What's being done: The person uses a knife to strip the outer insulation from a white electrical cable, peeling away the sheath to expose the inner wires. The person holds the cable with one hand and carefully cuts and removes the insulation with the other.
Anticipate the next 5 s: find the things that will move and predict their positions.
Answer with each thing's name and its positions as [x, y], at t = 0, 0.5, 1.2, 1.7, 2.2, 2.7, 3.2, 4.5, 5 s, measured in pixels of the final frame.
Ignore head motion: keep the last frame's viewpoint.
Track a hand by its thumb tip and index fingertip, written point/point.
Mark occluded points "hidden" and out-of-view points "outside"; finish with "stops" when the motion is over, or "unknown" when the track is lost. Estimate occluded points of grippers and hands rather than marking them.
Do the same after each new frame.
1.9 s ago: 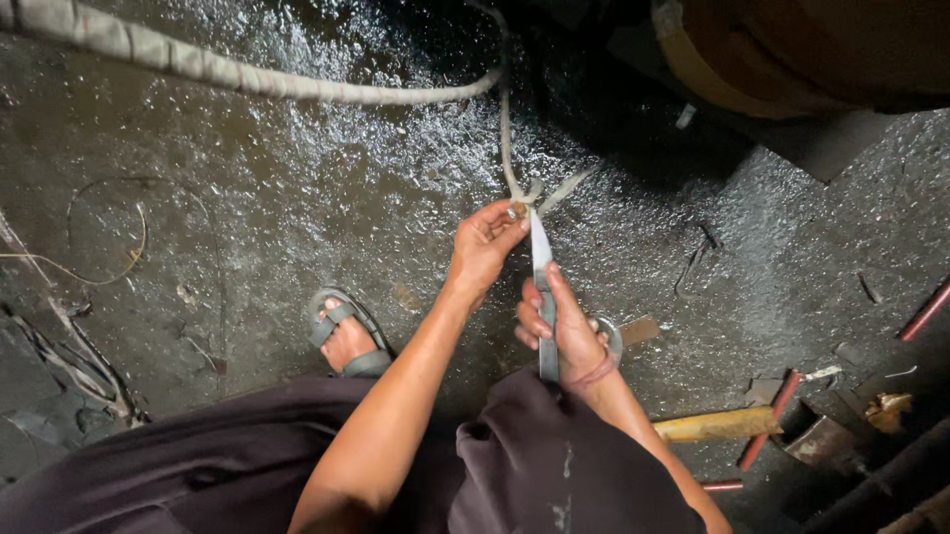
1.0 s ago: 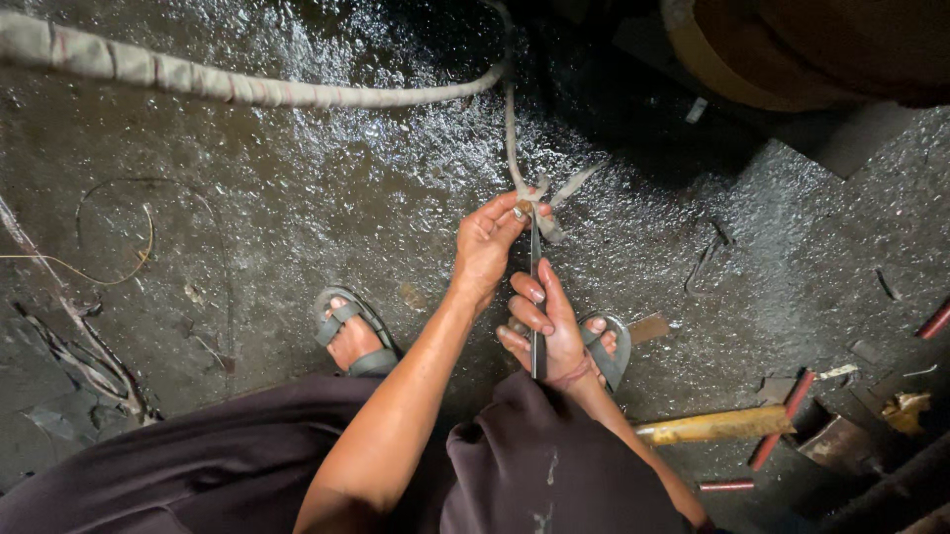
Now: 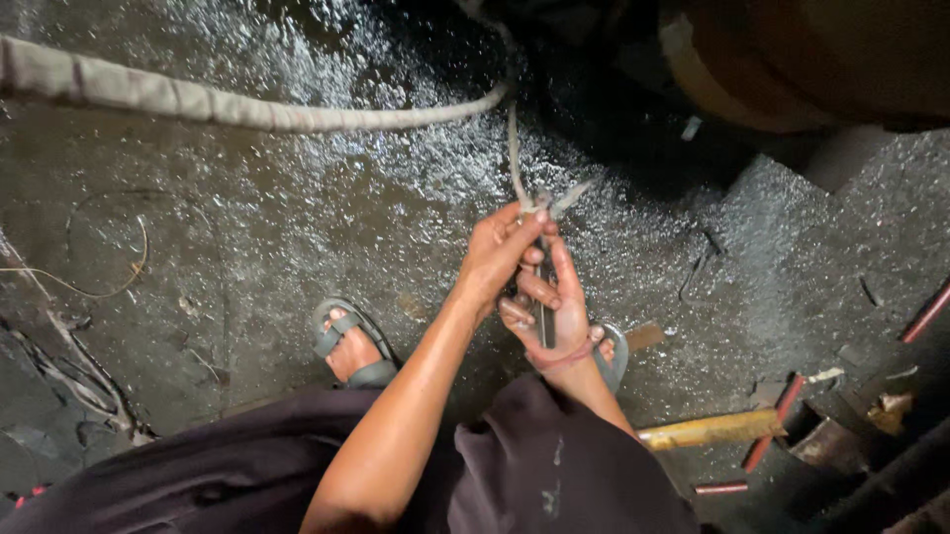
knife: [545, 285] [544, 283] [551, 235] [547, 255] [528, 255] [633, 306] [613, 223] [625, 240] [622, 207]
thin white electrical cable: [518, 184] [506, 174] [496, 167] [506, 179] [508, 172] [499, 174] [504, 188] [511, 169] [513, 173]
white insulation strip: [570, 197] [556, 197] [527, 174] [534, 175] [541, 176] hidden hidden [640, 261] [640, 261]
left hand: [542, 210]/[553, 215] [533, 209]/[531, 206] [526, 207]/[524, 192] [528, 227]/[524, 209] [519, 224]/[528, 195] [505, 225]/[505, 199] [473, 208]/[477, 200] [517, 200]/[511, 205] [509, 185]/[512, 206]
right hand: [560, 248]/[542, 246] [534, 240]/[526, 268] [542, 242]/[563, 282] [550, 242]/[544, 275] [545, 231]/[524, 254] [604, 305]/[592, 337] [537, 227]/[568, 242] [560, 232]/[597, 252] [552, 202]/[582, 216]

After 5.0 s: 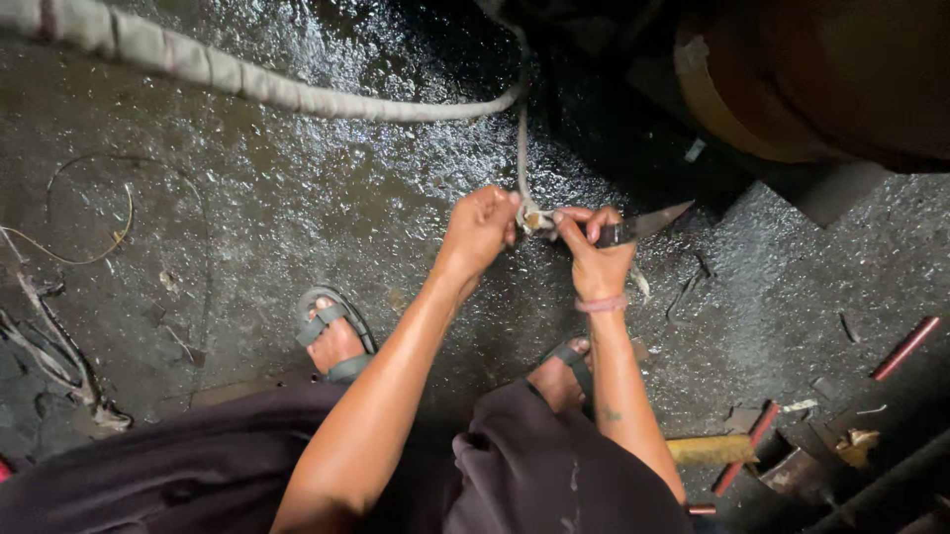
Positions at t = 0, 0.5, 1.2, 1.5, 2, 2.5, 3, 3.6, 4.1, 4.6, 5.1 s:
knife: [629, 230] [627, 246] [598, 230] [580, 233] [545, 239] [639, 200] [590, 195] [611, 189] [585, 172] [607, 178] [607, 175]
thin white electrical cable: [524, 185] [527, 187] [524, 185] [519, 185] [512, 182] [510, 140] [516, 166] [513, 168] [509, 166] stops
curled white insulation strip: hidden hidden hidden hidden hidden hidden hidden [563, 278] [535, 276] stops
left hand: [519, 197]/[520, 218] [528, 229]/[529, 226] [532, 235]/[532, 239] [522, 233]/[516, 241] [509, 231]/[499, 237] [548, 190]/[553, 183] [514, 198]/[512, 184] [555, 286]/[562, 280] [510, 191]/[520, 188] [505, 188]/[518, 178] [482, 157]/[488, 155]
right hand: [560, 218]/[588, 235] [559, 227]/[585, 249] [572, 246]/[583, 260] [570, 296]/[588, 318] [528, 245]/[550, 269] [559, 224]/[603, 234] [545, 217]/[572, 232] [546, 208]/[577, 222] [536, 204]/[568, 216] [551, 188]/[576, 207] [540, 188]/[562, 203]

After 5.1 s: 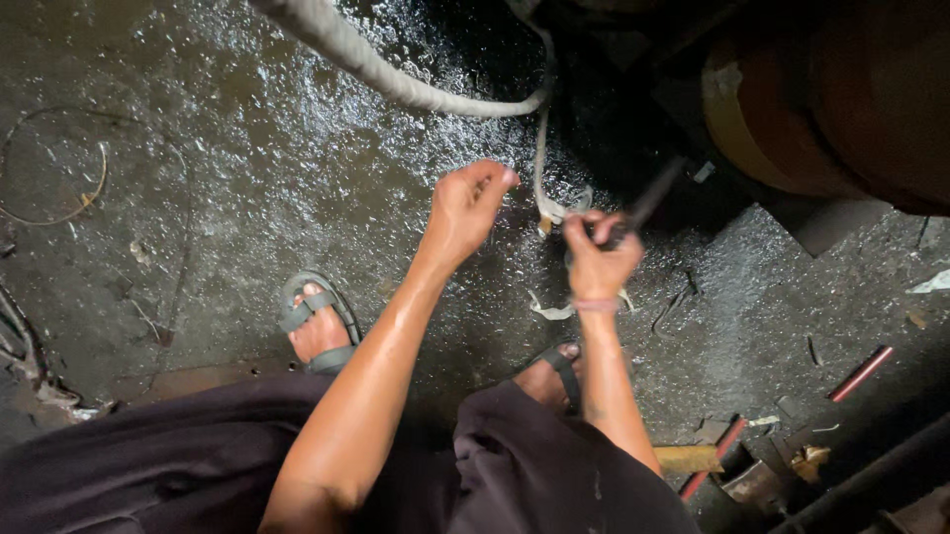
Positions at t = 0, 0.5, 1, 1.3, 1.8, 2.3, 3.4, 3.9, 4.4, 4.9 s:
knife: [635, 215] [634, 199] [635, 221] [600, 186] [620, 209] [601, 182] [625, 178] [629, 173] [623, 179] [599, 165]
thin white electrical cable: [539, 190] [537, 170] [536, 168] [537, 172] [532, 164] [535, 165] [538, 166] [537, 161] [529, 162] [532, 171]
crumpled white insulation wrapping: hidden hidden [524, 194] [512, 188] [524, 197] [518, 188] [551, 181] [548, 174] [517, 198] [521, 199]
left hand: [519, 186]/[523, 183] [563, 219]/[563, 215] [511, 180]/[512, 183] [485, 155]/[487, 156] [522, 174]/[524, 192] [507, 193]/[501, 190] [552, 180]/[554, 172] [522, 162]/[532, 159] [519, 161]/[523, 151] [516, 171]/[521, 164]
right hand: [567, 219]/[588, 237] [582, 207]/[604, 231] [577, 214]/[601, 242] [547, 203]/[578, 225] [557, 218]/[583, 238] [552, 189]/[574, 211] [573, 178]/[595, 198] [563, 182]/[593, 201] [570, 178]/[591, 206] [546, 172]/[571, 191]

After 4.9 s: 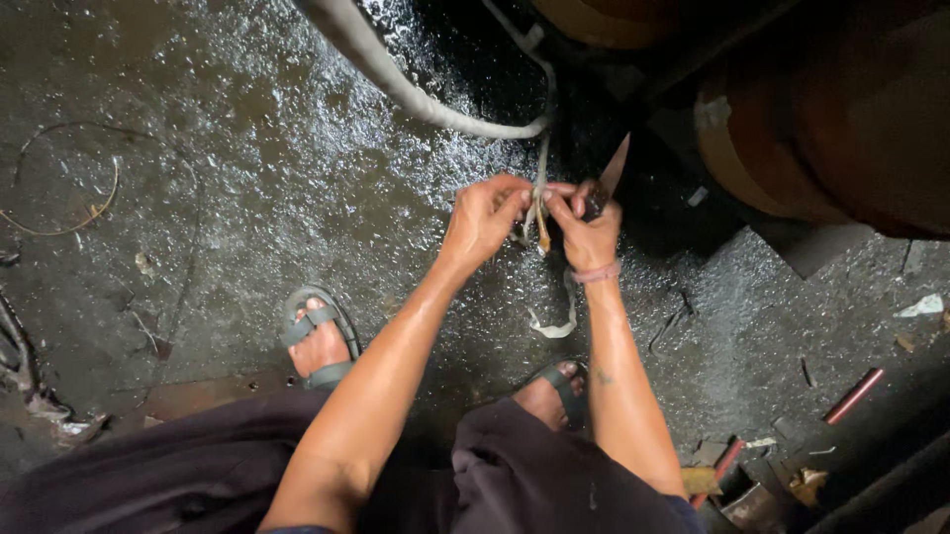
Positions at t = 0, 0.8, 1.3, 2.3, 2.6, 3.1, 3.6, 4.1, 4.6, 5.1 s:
knife: [603, 188] [603, 198] [621, 212] [603, 202] [633, 189] [621, 181] [609, 202] [603, 229] [574, 229] [565, 209]
crumpled white insulation wrapping: [528, 220] hidden hidden hidden hidden [537, 195] [516, 181] [521, 197] hidden hidden
left hand: [524, 193]/[528, 187] [530, 191]/[537, 182] [551, 195]/[543, 203] [531, 177]/[544, 201] [515, 171]/[526, 190] [529, 141]/[529, 140] [480, 135]/[491, 109] [525, 174]/[531, 167] [525, 168]/[530, 168] [521, 170]/[526, 161]
right hand: [552, 194]/[576, 212] [557, 207]/[580, 228] [565, 214]/[591, 237] [550, 205]/[574, 231] [560, 204]/[588, 222] [565, 191]/[590, 218] [579, 184]/[584, 191] [568, 226]/[582, 254] [574, 242]/[585, 266] [548, 165]/[536, 204]

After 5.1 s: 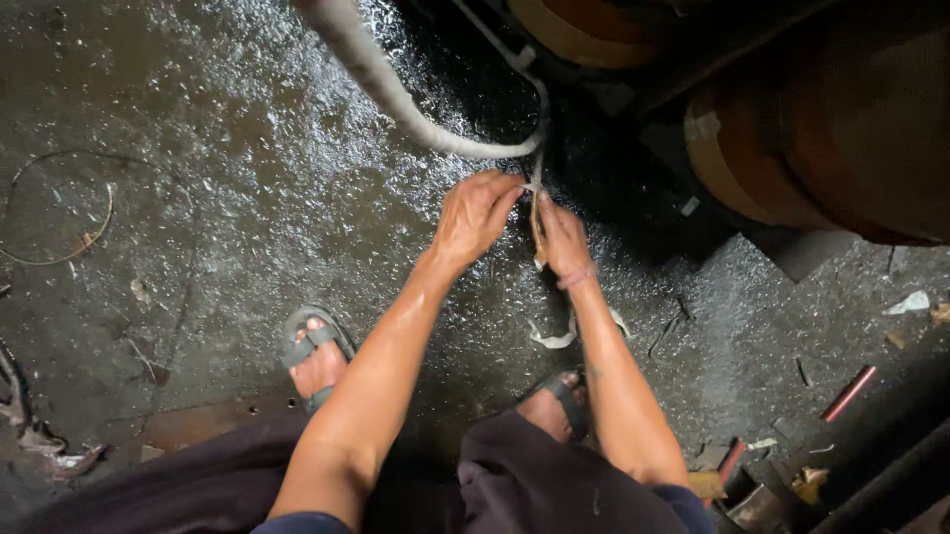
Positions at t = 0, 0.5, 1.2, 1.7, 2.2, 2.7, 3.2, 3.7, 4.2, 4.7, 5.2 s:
knife: [558, 227] [548, 206] [513, 215] [506, 215] [501, 214] [495, 214] [523, 232] [502, 226] [497, 216] [487, 276] [490, 258]
thin white electrical cable: [534, 199] [538, 192] [480, 196] [458, 186] [426, 183] [478, 193] [514, 196] [492, 212] [489, 211] [485, 210] [480, 207]
left hand: [515, 192]/[519, 183] [519, 181]/[521, 174] [461, 185]/[452, 196] [439, 190]/[441, 198] [409, 200]/[411, 200] [446, 217]/[447, 214] [485, 223]/[489, 220] [468, 230]/[469, 227] [461, 218]/[457, 215] [467, 256]/[460, 258] [449, 237]/[457, 235]
right hand: [541, 186]/[530, 223] [548, 194]/[543, 234] [503, 234]/[548, 241] [500, 227]/[516, 220] [460, 221]/[472, 215] [510, 229]/[533, 225] [538, 242]/[557, 237] [509, 248]/[534, 240] [497, 234]/[524, 233] [498, 277]/[517, 284] [499, 251]/[522, 243]

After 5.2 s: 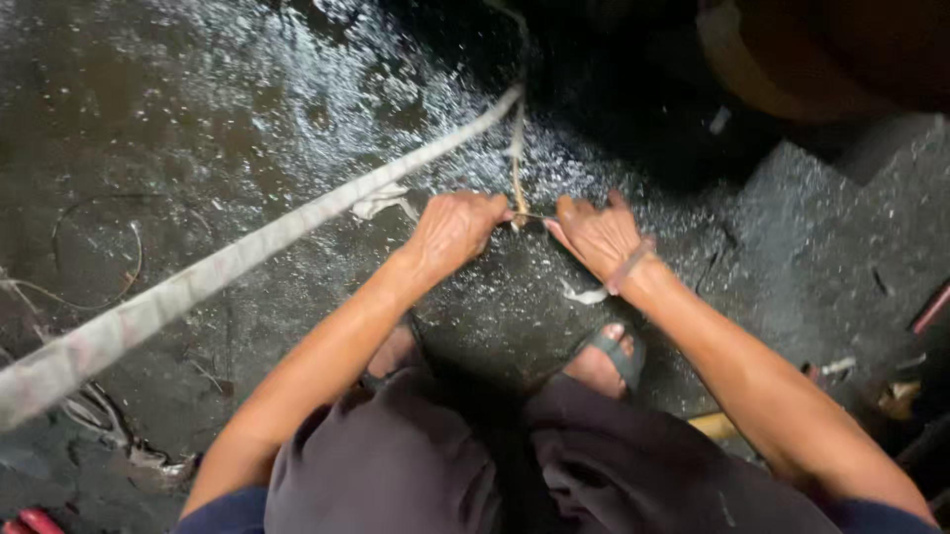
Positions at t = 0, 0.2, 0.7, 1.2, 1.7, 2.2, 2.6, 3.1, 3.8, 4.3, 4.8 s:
knife: [537, 217] [528, 212] [567, 227] [568, 202] [568, 206] [570, 155] [561, 149] [562, 154] [579, 193] [566, 173] [515, 146]
left hand: [489, 203]/[498, 200] [482, 204]/[498, 206] [478, 173]/[484, 170] [505, 183]/[510, 186] [507, 169]/[514, 178] [504, 165]/[513, 164] [510, 166]/[515, 163] [510, 168]/[515, 152] [503, 169]/[527, 156] [511, 167]/[506, 178] [505, 174]/[509, 182]
right hand: [545, 207]/[568, 193] [544, 209]/[567, 201] [558, 246]/[579, 258] [523, 220]/[539, 217] [524, 220]/[544, 223] [524, 172]/[546, 175] [516, 166]/[534, 171] [521, 164]/[539, 171] [538, 217]/[563, 227] [519, 190]/[536, 195] [514, 173]/[536, 167]

